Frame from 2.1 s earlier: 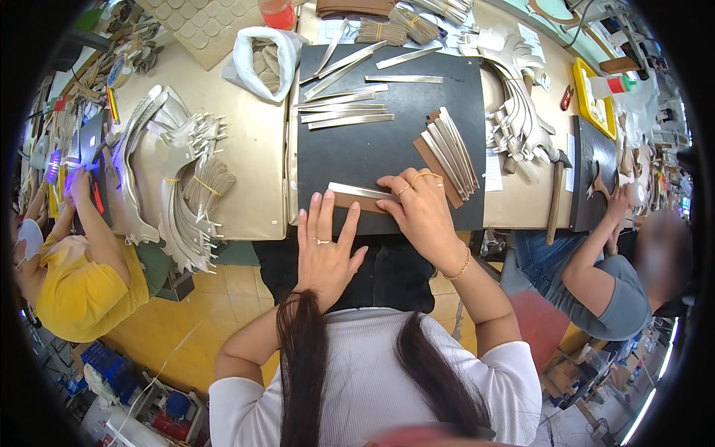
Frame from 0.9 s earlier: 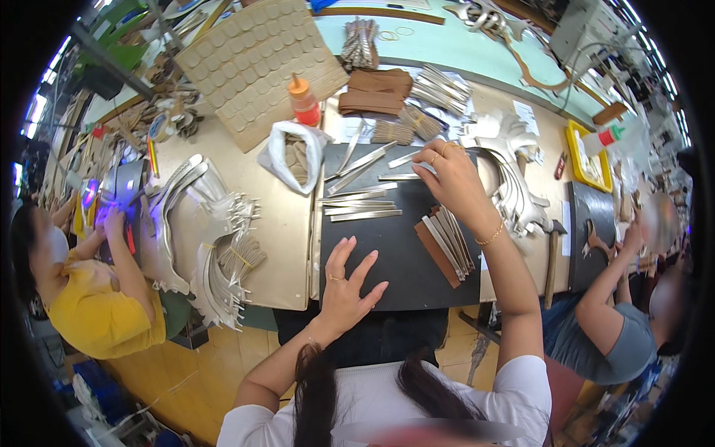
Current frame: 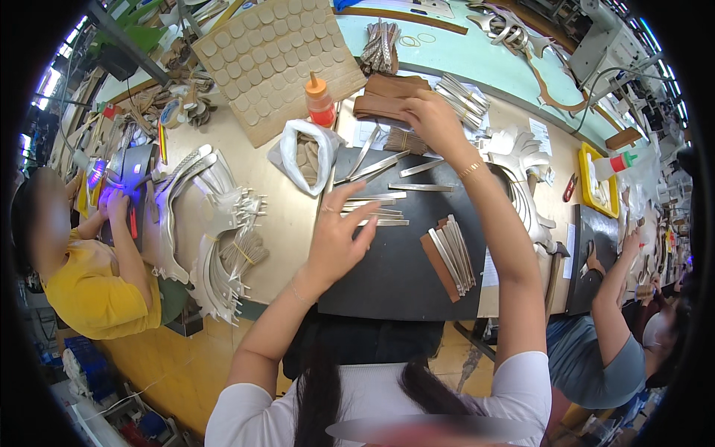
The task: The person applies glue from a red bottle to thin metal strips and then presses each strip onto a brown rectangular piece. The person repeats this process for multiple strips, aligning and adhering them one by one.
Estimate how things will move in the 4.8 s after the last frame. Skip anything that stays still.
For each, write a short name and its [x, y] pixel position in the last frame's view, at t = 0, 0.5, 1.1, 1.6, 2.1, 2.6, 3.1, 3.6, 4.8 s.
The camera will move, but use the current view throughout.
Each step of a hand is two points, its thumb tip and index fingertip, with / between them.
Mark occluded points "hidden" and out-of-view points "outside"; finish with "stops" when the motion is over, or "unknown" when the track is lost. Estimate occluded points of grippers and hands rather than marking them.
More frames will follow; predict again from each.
small stack of brown rectangular pieces: hidden [371, 106] [371, 103] [433, 67] [367, 281] [376, 277] [373, 277] [374, 282] [377, 286]
silver strip: [421, 168] [421, 168] [421, 168] [421, 168] [421, 168] [430, 158] [387, 277] [376, 278] [379, 279]
left hand: [370, 220]/[378, 204] [369, 145]/[368, 135] [380, 133]/[383, 116] [390, 120]/[386, 104] [346, 266]/[348, 267] [344, 283]/[336, 270] [363, 319]/[356, 288] stops
right hand: [403, 115]/[404, 109] [378, 113]/[382, 108] [382, 104]/[383, 103] [448, 59]/[440, 60] [385, 279]/[385, 267] [429, 161]/[425, 155] [401, 273]/[409, 269] [383, 278]/[392, 276] [390, 277]/[394, 272]

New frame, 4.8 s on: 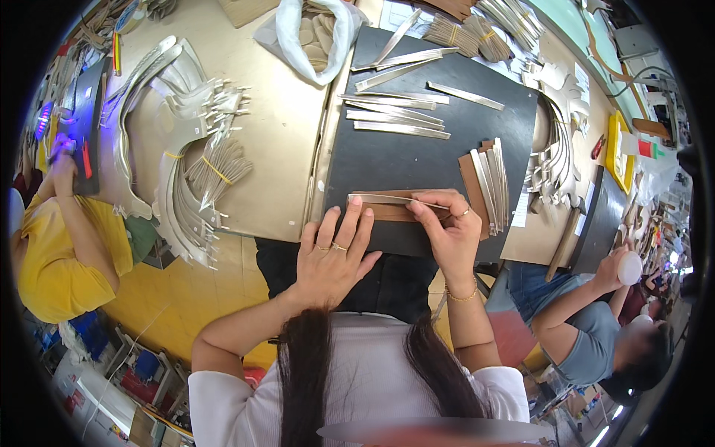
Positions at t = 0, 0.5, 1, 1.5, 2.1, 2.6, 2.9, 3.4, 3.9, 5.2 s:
small stack of brown rectangular pieces: [391, 209] [392, 210] [392, 212] [388, 213] [369, 201] [369, 202] [380, 205] [394, 215] [391, 214] [382, 213]
silver strip: [395, 201] [389, 197] [387, 197] [382, 197] [377, 182] [367, 193] [373, 213] [482, 190] stops
silver strip: [466, 95] [466, 95] [466, 95] [466, 95] [466, 95] [466, 95] [466, 95] [466, 95] [472, 80] [391, 222]
left hand: [369, 252]/[369, 212] [378, 253]/[375, 200] [377, 254]/[379, 200] [378, 254]/[385, 200] [377, 255]/[378, 210] [359, 231]/[349, 206] [358, 226]/[362, 197] [368, 235]/[374, 208] [369, 250]/[375, 222] [368, 259]/[369, 225]
right hand: [414, 203]/[419, 197] [429, 194]/[434, 192] [427, 194]/[432, 192] [418, 224]/[411, 197] [390, 199]/[379, 174] [392, 205]/[381, 192] [399, 220]/[395, 214] [496, 147]/[503, 133] [479, 92]/[481, 91] [387, 218]/[398, 220]

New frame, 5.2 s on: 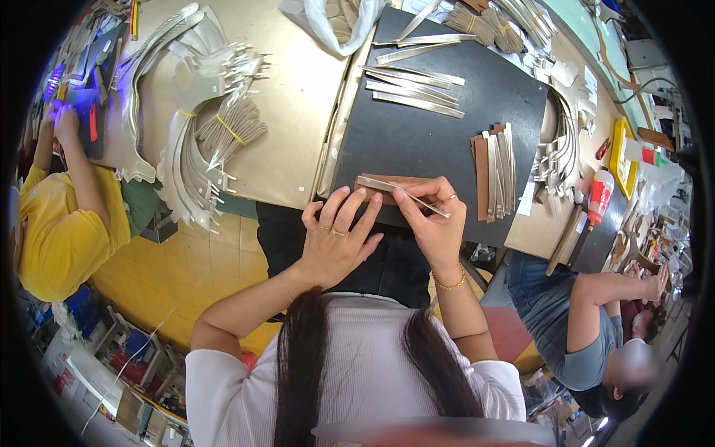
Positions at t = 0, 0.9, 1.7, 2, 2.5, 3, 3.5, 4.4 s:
small stack of brown rectangular pieces: [391, 189] [396, 198] [393, 200] [401, 199] [376, 193] [378, 190] [397, 183] [400, 186]
silver strip: [402, 194] [397, 183] [400, 182] [400, 182] [387, 186] [395, 210] hidden hidden
silver strip: [418, 104] [418, 104] [418, 104] [418, 104] [418, 104] [418, 104] [418, 104] [423, 162]
left hand: [374, 236]/[379, 199] [374, 232]/[378, 187] [375, 225]/[390, 185] [370, 225]/[391, 187] [373, 241]/[385, 212] [376, 240]/[390, 211] [379, 237]/[394, 200] [380, 239]/[391, 199]
right hand: [397, 192]/[408, 195] [436, 184]/[440, 183] [404, 204]/[398, 182] [451, 205]/[455, 180] [404, 202]/[402, 182] [414, 208]/[414, 199] [470, 142]/[479, 126] [448, 160]/[456, 153]

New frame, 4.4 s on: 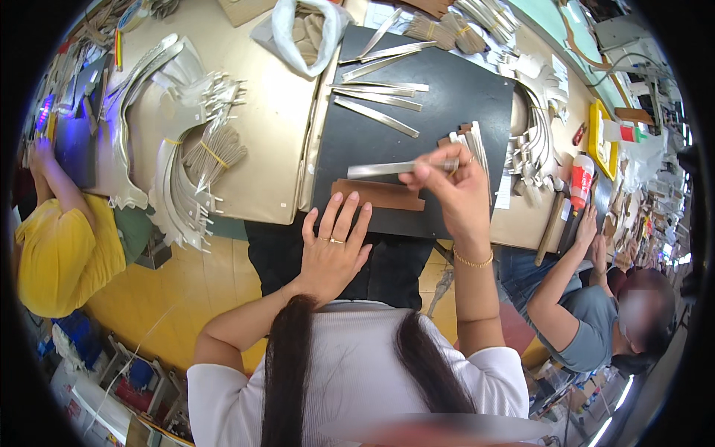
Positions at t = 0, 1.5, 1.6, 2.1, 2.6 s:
silver strip: [393, 169] [374, 192] [374, 188] [372, 189] [380, 188]
left hand: [364, 247]/[370, 207] [359, 242]/[364, 193] [360, 237]/[364, 188] [358, 234]/[377, 191] [362, 237]/[371, 191]
right hand: [417, 163]/[425, 156] [413, 193]/[417, 198] [412, 190]/[417, 194] [413, 192]/[421, 192] [425, 215]/[422, 189]

